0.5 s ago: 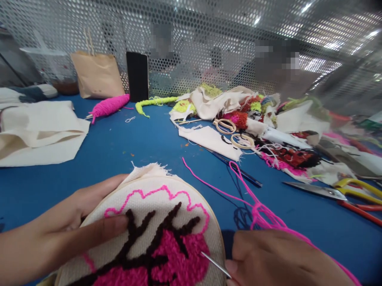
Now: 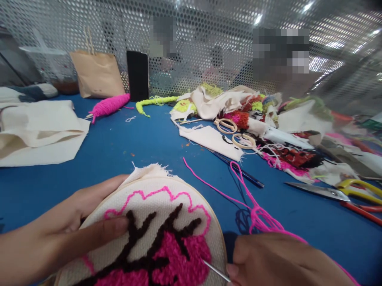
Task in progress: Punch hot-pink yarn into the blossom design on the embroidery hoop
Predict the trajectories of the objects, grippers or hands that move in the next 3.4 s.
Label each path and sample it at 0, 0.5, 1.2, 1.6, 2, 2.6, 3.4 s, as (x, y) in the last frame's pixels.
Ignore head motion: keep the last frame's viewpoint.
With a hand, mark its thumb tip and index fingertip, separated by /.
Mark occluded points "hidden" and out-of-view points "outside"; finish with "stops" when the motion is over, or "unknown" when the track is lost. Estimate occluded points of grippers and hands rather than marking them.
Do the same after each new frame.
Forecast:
wooden embroidery hoop with blossom design: hidden (140, 256) hidden hidden outside (132, 283) outside
pink punch needle: hidden outside (248, 265) (246, 233) (244, 207) (247, 202) (265, 198)
loose hot-pink yarn: hidden (272, 237) outside (313, 265) (304, 225) (303, 216) (329, 208)

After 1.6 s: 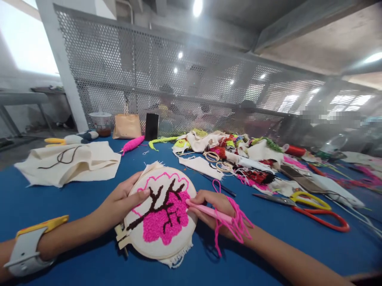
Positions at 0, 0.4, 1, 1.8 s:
wooden embroidery hoop with blossom design: (160, 213) (166, 213) stops
pink punch needle: (213, 203) (213, 193) (216, 193) (224, 190)
loose hot-pink yarn: (235, 209) (235, 197) (238, 195) (245, 190)
left hand: (156, 186)/(156, 171) (157, 189)/(159, 179) (156, 189)/(159, 181) (156, 190)/(158, 187)

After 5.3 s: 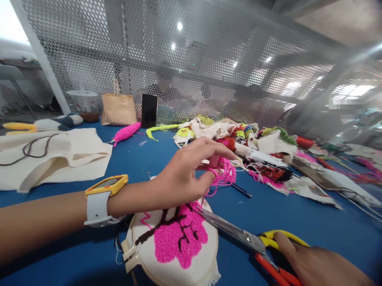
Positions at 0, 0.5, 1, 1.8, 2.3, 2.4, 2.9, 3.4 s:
pink punch needle: (213, 165) (211, 163) (195, 164) (170, 151) (169, 149) (169, 149) (170, 149) (197, 133)
loose hot-pink yarn: (223, 172) (221, 174) (204, 166) (174, 151) (172, 151) (173, 151) (173, 152) (177, 159)
scissors with red and yellow handles: hidden (258, 244) (269, 208) stops
left hand: (207, 170)/(235, 160) (208, 169)/(230, 160) (195, 153)/(202, 140) (168, 138)/(169, 141) (166, 137)/(167, 143) (166, 136)/(167, 142) (166, 136)/(167, 142) (161, 135)/(163, 141)

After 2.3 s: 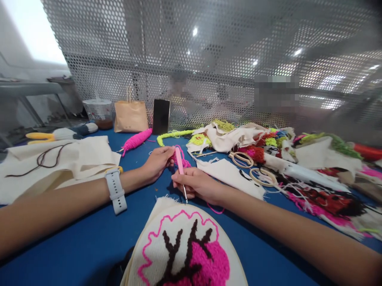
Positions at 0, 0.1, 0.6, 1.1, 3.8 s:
pink punch needle: (180, 162) (180, 163) (181, 163) (215, 143) (322, 49)
loose hot-pink yarn: (184, 163) (185, 163) (185, 164) (190, 173) (181, 195)
left hand: (177, 146)/(178, 153) (177, 145)/(178, 153) (177, 145)/(178, 152) (172, 144)/(174, 150) (165, 99)/(154, 111)
right hand: (169, 176)/(176, 186) (169, 175)/(176, 186) (170, 173)/(175, 185) (213, 160)/(216, 164) (281, 61)/(283, 60)

